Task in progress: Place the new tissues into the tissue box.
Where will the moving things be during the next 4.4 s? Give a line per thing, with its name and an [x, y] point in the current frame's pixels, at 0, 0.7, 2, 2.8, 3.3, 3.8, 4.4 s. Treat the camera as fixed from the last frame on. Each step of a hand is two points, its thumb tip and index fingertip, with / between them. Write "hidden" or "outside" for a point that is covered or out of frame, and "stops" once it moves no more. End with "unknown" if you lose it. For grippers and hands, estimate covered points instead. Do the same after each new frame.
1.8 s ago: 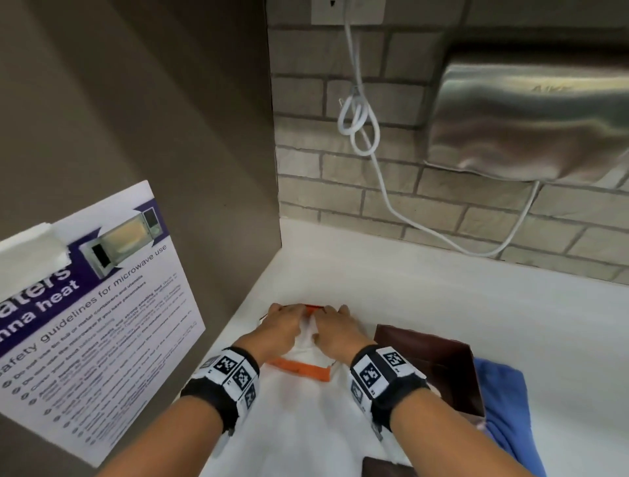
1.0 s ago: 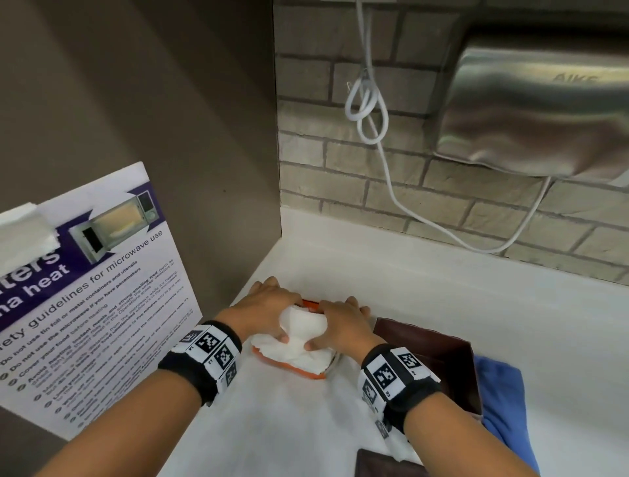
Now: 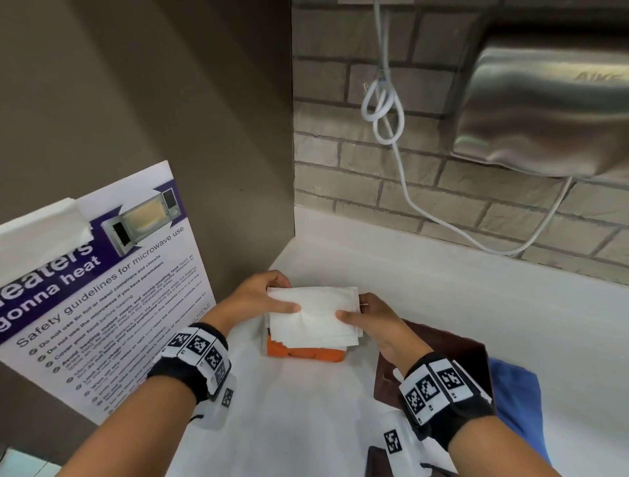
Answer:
white tissue stack: [314, 316] [319, 292] [395, 303] [435, 340] [445, 359] [440, 354] [441, 366]
left hand: [298, 310]/[291, 292] [301, 268]/[290, 245] [350, 283]/[338, 273] [384, 318]/[393, 310] unknown
right hand: [337, 311]/[347, 302] [338, 285]/[340, 273] [443, 292]/[436, 278] [460, 327]/[467, 334] [467, 362]/[467, 353] [464, 369]/[472, 347] [435, 368]/[433, 350]

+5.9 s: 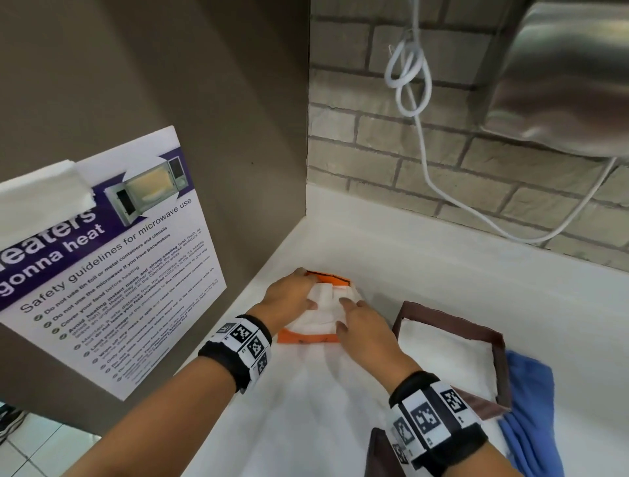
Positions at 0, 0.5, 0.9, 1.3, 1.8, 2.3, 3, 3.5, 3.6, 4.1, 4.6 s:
white tissue stack: [322, 311] [317, 316] [314, 320] [316, 319] [319, 316] [318, 309] [342, 268] [456, 273] [459, 256] [407, 289] [440, 298]
left hand: [315, 303]/[320, 281] [318, 328]/[310, 312] [318, 328]/[313, 314] [320, 331]/[316, 303] [319, 325]/[313, 296] [304, 314]/[296, 298] [324, 245]/[323, 237] [401, 265]/[376, 249] [400, 266]/[377, 264] [389, 267]/[376, 249] [405, 278]/[402, 262]
right hand: [337, 317]/[339, 297] [336, 319]/[330, 290] [329, 328]/[325, 291] [327, 316]/[332, 292] [334, 314]/[330, 293] [327, 309]/[336, 302] [363, 262]/[367, 255] [493, 273]/[492, 260] [501, 271]/[498, 254] [440, 295]/[436, 281] [471, 309]/[456, 297]

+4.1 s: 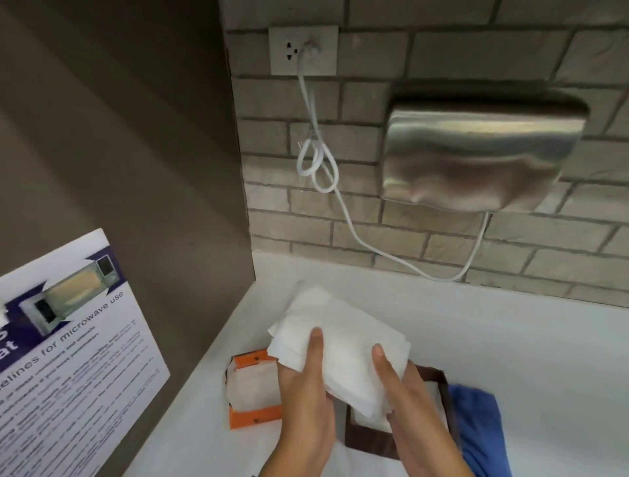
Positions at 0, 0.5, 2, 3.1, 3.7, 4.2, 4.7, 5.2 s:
white tissue stack: [341, 349] [375, 356] [391, 397] [418, 387] [390, 397] [399, 401] stops
white tissue stack: [255, 387] [255, 387] [255, 387] [255, 387] [255, 387] [279, 368] [271, 372] [262, 357]
left hand: [323, 330]/[311, 313] [341, 338]/[338, 321] [366, 366]/[351, 353] [371, 365]/[369, 349] [362, 378]/[368, 378] [278, 390]/[274, 358] [269, 383]/[279, 357] [247, 362]/[251, 342]
right hand: [372, 349]/[371, 334] [399, 358]/[389, 347] [411, 467]/[427, 415] [432, 371]/[454, 333] [407, 406]/[400, 376] [284, 396]/[273, 372] [295, 373]/[297, 358] [295, 363]/[307, 350]

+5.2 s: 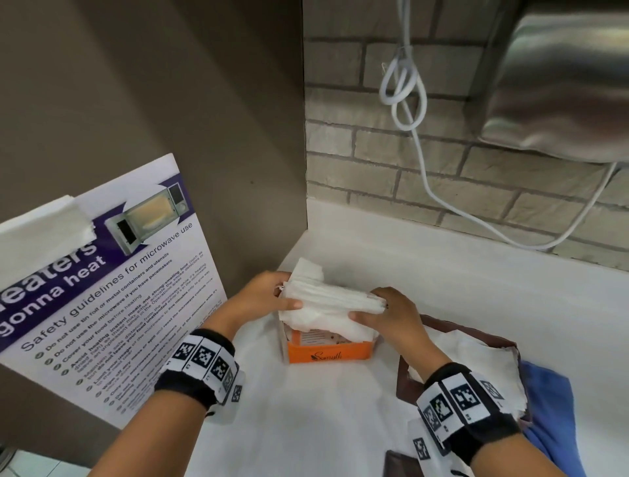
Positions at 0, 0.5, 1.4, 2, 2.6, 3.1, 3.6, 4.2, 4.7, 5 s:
white tissue stack: [328, 303] [333, 298] [380, 285] [479, 329] [457, 337] [484, 370] [481, 369] [474, 365] [474, 362] [490, 363]
left hand: [302, 306]/[305, 288] [280, 252]/[287, 267] [364, 250]/[379, 256] [435, 315]/[402, 260] [330, 293]/[325, 287] [420, 339]/[418, 351] [431, 343]/[436, 336] [445, 365]/[438, 322] [427, 344]/[429, 304] [436, 335]/[436, 316]
right hand: [350, 314]/[362, 303] [360, 312]/[357, 299] [401, 263]/[404, 235] [506, 308]/[511, 295] [399, 345]/[410, 338] [523, 354]/[541, 346] [500, 360]/[510, 341] [485, 358]/[491, 340] [492, 369]/[487, 345] [512, 372]/[509, 343]

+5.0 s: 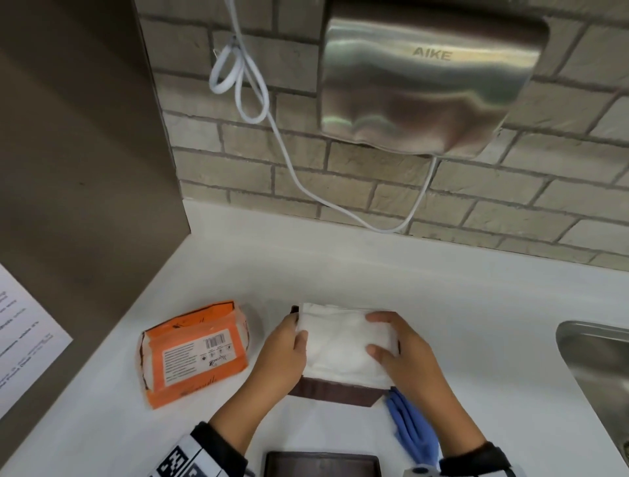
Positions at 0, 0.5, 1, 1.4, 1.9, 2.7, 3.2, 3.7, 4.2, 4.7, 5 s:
white tissue stack: [343, 343] [333, 344] [324, 347] [331, 341] [329, 342] [337, 350] [335, 350] [340, 351] [335, 350] [331, 348] [339, 351]
left hand: [306, 325]/[308, 307] [286, 328]/[291, 314] [292, 319]/[296, 312] [345, 362]/[338, 324] [345, 369]/[329, 329] [319, 375]/[299, 358] [301, 374]/[305, 361] [305, 378]/[314, 357] [267, 385]/[299, 367] [323, 379]/[305, 376] [318, 373]/[304, 377]
right hand: [371, 346]/[367, 320] [355, 343]/[354, 316] [361, 353]/[358, 330] [340, 364]/[341, 337] [350, 359]/[339, 327] [396, 375]/[376, 361] [353, 358]/[377, 364] [372, 344]/[380, 365] [363, 356]/[376, 343] [348, 373]/[350, 362] [410, 345]/[402, 320]

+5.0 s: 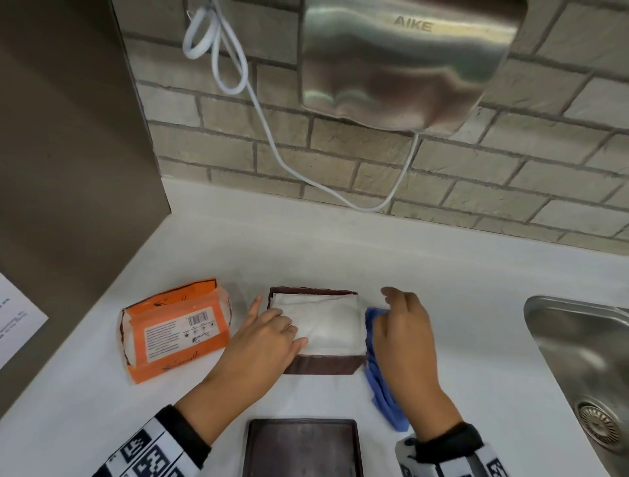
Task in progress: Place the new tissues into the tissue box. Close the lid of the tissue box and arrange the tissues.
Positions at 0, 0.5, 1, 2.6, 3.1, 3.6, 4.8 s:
dark brown tissue box lid: [303, 448] [303, 448] [303, 448] [303, 448] [318, 434] [334, 419] [318, 317]
left hand: [299, 345]/[286, 350] [305, 347]/[297, 320] [298, 347]/[285, 322] [252, 390]/[251, 392] unknown
right hand: [387, 317]/[380, 294] [299, 333]/[312, 305] [318, 321]/[343, 303] [346, 411]/[362, 433] unknown

